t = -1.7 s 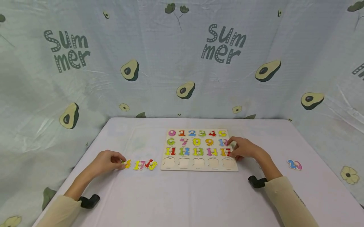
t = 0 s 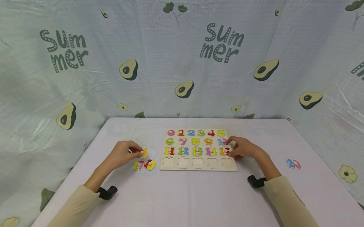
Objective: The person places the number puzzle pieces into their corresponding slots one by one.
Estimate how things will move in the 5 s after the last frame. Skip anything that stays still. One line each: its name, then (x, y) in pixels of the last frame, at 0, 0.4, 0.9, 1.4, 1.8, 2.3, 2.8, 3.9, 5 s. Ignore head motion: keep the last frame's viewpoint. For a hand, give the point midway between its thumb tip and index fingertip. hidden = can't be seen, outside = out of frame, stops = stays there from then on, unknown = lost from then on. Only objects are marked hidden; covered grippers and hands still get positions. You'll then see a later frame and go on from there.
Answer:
green and orange number 16 piece: (143, 153) (162, 154) (170, 160) (169, 161) stops
left hand: (141, 154) (158, 154) (167, 160) (167, 160) (167, 161) (166, 163) (166, 163) (145, 156) (138, 166)

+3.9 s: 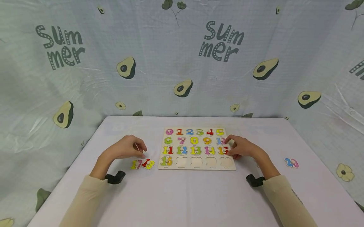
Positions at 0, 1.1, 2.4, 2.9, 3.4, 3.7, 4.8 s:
yellow and pink number 17 piece: (137, 165) (136, 165) (151, 156) (168, 156) (180, 158) (182, 161) (182, 161)
left hand: (143, 155) (136, 166) (150, 157) (167, 159) (178, 159) (181, 160) (181, 162)

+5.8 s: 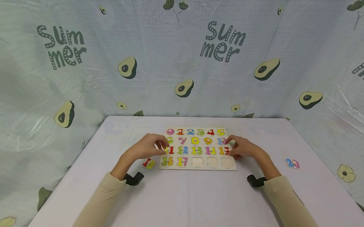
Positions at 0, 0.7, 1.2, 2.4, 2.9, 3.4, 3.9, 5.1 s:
red and yellow number 18 piece: (149, 164) (150, 165) (149, 164) (152, 162) (157, 159) (165, 156) (182, 154) (198, 161)
left hand: (164, 152) (147, 163) (147, 164) (150, 162) (155, 159) (164, 156) (180, 154) (197, 161)

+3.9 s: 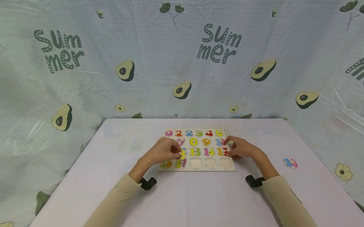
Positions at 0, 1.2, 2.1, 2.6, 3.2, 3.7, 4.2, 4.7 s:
red and yellow number 18 piece: (180, 155) (196, 162) stops
left hand: (178, 156) (195, 162) (196, 163) (192, 150) (168, 140) (159, 141) (160, 146) (161, 148)

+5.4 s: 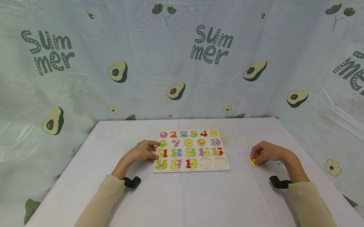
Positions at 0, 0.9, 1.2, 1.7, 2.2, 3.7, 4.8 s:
yellow and green number 19 piece: (253, 162) (251, 159) (250, 156) (238, 153) (222, 152) (206, 163) (206, 162)
right hand: (251, 162) (249, 159) (247, 157) (235, 154) (219, 153) (202, 163) (205, 161)

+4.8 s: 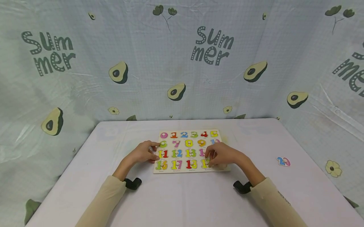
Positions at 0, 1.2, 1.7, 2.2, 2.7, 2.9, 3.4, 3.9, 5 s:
blue and pink number 20 piece: (283, 161) (283, 161) (284, 160) (283, 161) (277, 157) (272, 155) (255, 150) (237, 150) (221, 161)
right hand: (205, 162) (271, 147) (282, 159) (282, 160) (276, 156) (270, 155) (252, 150) (234, 151) (219, 161)

